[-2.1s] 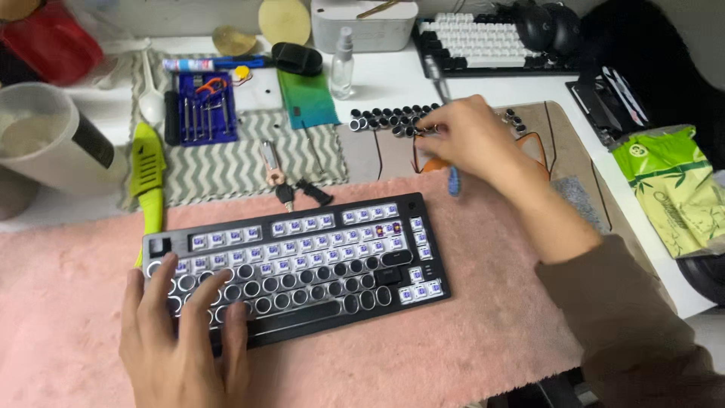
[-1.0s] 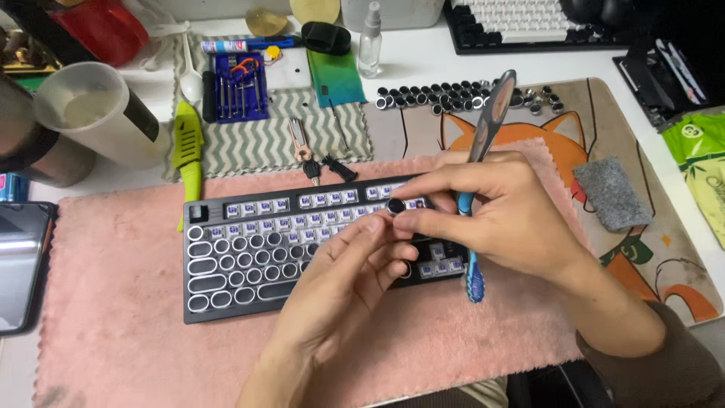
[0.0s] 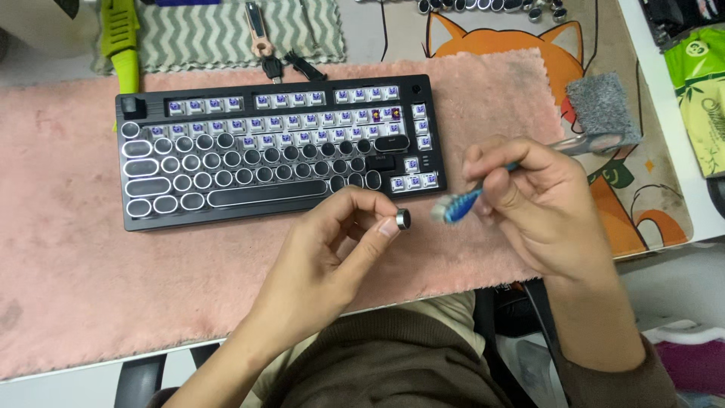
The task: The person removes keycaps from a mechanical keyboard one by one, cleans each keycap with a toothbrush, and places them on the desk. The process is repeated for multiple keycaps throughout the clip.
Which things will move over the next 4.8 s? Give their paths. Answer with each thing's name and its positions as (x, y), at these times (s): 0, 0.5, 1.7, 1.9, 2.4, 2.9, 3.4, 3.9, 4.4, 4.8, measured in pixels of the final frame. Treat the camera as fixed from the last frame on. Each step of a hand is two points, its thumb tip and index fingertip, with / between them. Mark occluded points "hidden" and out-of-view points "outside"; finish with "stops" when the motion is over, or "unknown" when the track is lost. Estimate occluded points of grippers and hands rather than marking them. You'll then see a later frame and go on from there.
blue and grey toothbrush: (523, 165) (502, 170) (494, 156) (487, 164) (483, 159) (482, 158) (515, 146) (420, 191) (259, 118) (237, 110)
round black keycap with chrome rim: (403, 219) (401, 220) (396, 222) (393, 218) (388, 213) (384, 211) (390, 216) (346, 218) (232, 141) (230, 141)
left hand: (393, 227)/(400, 221) (391, 227)/(393, 222) (389, 222)/(391, 219) (389, 223)/(394, 221) (382, 219)/(397, 222) (378, 215)/(393, 225) (380, 221)/(386, 220) (330, 219)/(347, 228) (242, 239)/(256, 231) (243, 240)/(258, 238)
right hand: (489, 181)/(479, 174) (459, 203)/(450, 198) (446, 176)/(440, 178) (440, 189)/(435, 190) (439, 186)/(433, 187) (437, 182)/(431, 183) (464, 166)/(459, 174) (348, 231)/(335, 199) (219, 156)/(220, 136) (213, 148)/(223, 139)

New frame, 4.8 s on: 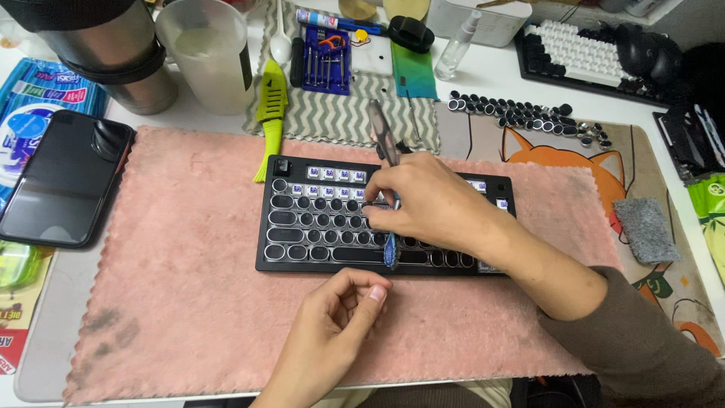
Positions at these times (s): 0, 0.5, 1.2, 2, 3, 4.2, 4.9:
blue and grey toothbrush: (391, 185) (409, 180) (399, 171) (383, 170) (539, 106) (577, 279) (605, 290)
round black keycap with chrome rim: hidden hidden hidden hidden (512, 117) (508, 293) (526, 325)
left hand: (382, 293)/(391, 292) (383, 290)/(392, 292) (381, 288)/(390, 288) (381, 286)/(390, 286) (374, 284)/(383, 280) (493, 300)/(497, 293) (522, 328)/(519, 325)
right hand: (367, 211)/(367, 204) (366, 212)/(370, 203) (369, 209)/(369, 204) (369, 209)/(370, 200) (512, 126)/(514, 111) (518, 305)/(513, 278) (575, 326)/(561, 295)

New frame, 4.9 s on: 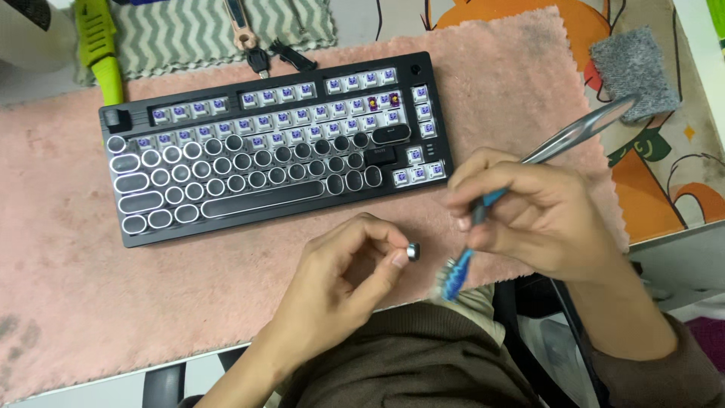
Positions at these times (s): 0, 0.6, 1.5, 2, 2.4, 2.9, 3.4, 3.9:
blue and grey toothbrush: (504, 187) (504, 171) (493, 191) (508, 176) (512, 165) stops
round black keycap with chrome rim: (413, 252) (421, 259) (402, 245) (401, 242) (411, 238) (403, 230) (408, 235) (408, 234)
left hand: (405, 257)/(406, 252) (419, 266)/(413, 259) (405, 244)/(407, 238) (408, 242)/(410, 238) (413, 239)/(413, 238) (407, 236)/(418, 238) (409, 243)/(424, 240) (406, 240)/(422, 246)
right hand: (467, 243)/(448, 206) (459, 219)/(457, 203) (457, 231)/(452, 228) (466, 204)/(465, 205) (472, 186)/(464, 193) (465, 183)/(466, 184) (469, 188)/(465, 189) (464, 194)/(463, 196)

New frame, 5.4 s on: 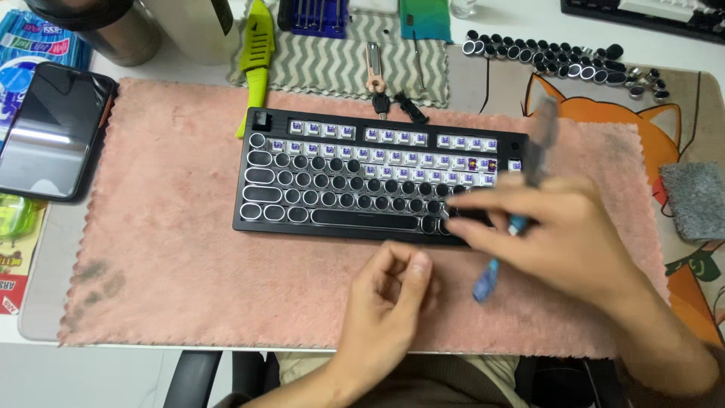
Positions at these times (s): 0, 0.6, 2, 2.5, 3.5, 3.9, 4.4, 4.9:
blue and grey toothbrush: (524, 210) (400, 135) (581, 46) (555, 214) (581, 238) (560, 245) (572, 254) (576, 257)
round black keycap with chrome rim: (449, 211) (365, 166) stops
round black keycap with chrome rim: hidden hidden (545, 57) (480, 224) (446, 260) (458, 278) (465, 279) (470, 281)
left hand: (427, 260)/(428, 282) (410, 278)/(382, 318) (415, 276)/(396, 309) (440, 259)/(454, 252) (438, 267)/(445, 265) (451, 282)/(458, 283) (459, 284)/(461, 280) (463, 288)/(465, 282)
right hand: (459, 236)/(455, 202) (357, 177)/(356, 162) (537, 67)/(547, 59) (485, 237)/(476, 213) (534, 264)/(518, 227) (500, 267)/(496, 250) (502, 285)/(497, 272) (505, 286)/(497, 274)

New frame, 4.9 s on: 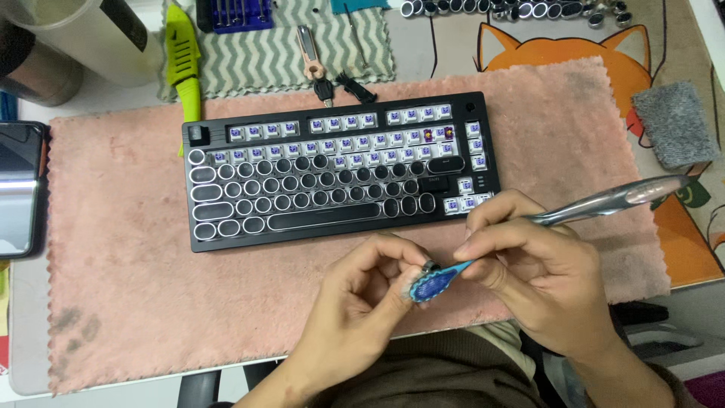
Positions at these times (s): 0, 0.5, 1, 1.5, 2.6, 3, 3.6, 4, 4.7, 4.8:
blue and grey toothbrush: (532, 223) (542, 217) (545, 203) (547, 218) (499, 246) (478, 249) (484, 235) (487, 230) (413, 140) (395, 138)
round black keycap with chrome rim: (429, 267) (419, 266) (419, 268) (417, 250) (432, 267) (429, 266) (423, 243) (412, 232) (357, 158) (343, 158)
left hand: (421, 277)/(425, 268) (418, 278)/(430, 268) (415, 276)/(439, 270) (412, 260)/(423, 260) (433, 290)/(419, 263) (427, 293)/(404, 267) (407, 262)/(410, 242) (397, 250)/(424, 231) (314, 200)/(304, 193) (312, 200)/(300, 180)
right hand: (465, 266)/(457, 255) (480, 260)/(470, 251) (482, 240)/(478, 229) (468, 255)/(464, 240) (444, 276)/(432, 244) (441, 271)/(423, 248) (436, 262)/(428, 229) (417, 245)/(414, 212) (357, 175)/(354, 145) (344, 170)/(341, 144)

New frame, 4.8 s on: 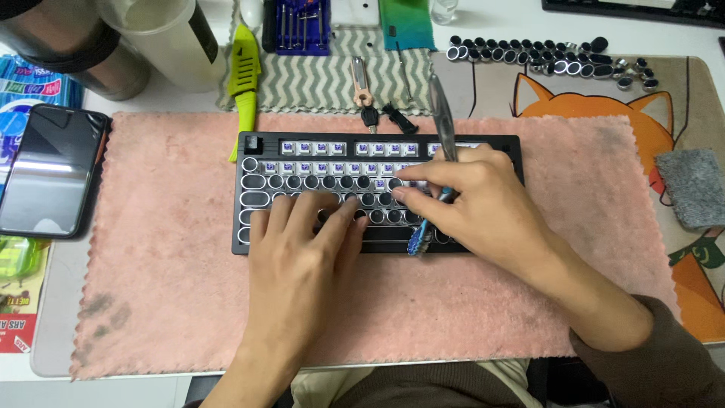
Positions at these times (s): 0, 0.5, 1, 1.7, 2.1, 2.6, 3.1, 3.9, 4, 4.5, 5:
blue and grey toothbrush: (449, 172) (427, 165) (429, 162) (421, 146) (413, 151) (623, 79) (590, 46) (565, 231) (560, 253) (586, 257) (608, 263)
round black keycap with chrome rim: (395, 184) (376, 179) (377, 180) (376, 180) (376, 180) (383, 180) stops
round black keycap with chrome rim: hidden hidden hidden hidden hidden hidden (567, 56) (483, 248) (479, 267) (464, 263) (472, 277)
left hand: (364, 219)/(355, 199) (375, 242)/(349, 196) (364, 243)/(343, 215) (352, 239)/(330, 237) (355, 242)/(339, 232) (375, 253)/(384, 239) (443, 255)/(410, 303) (448, 260)/(473, 250) (463, 272)/(481, 276) (457, 271)/(463, 271) (463, 275)/(476, 297)
right hand: (397, 195)/(396, 171) (376, 185)/(374, 164) (375, 185)/(378, 171) (374, 180)/(377, 177) (370, 184)/(386, 186) (566, 101)/(572, 94) (544, 57)/(557, 50) (495, 273)/(485, 236) (483, 284)/(480, 243) (545, 286)/(520, 242) (542, 298)/(537, 268)

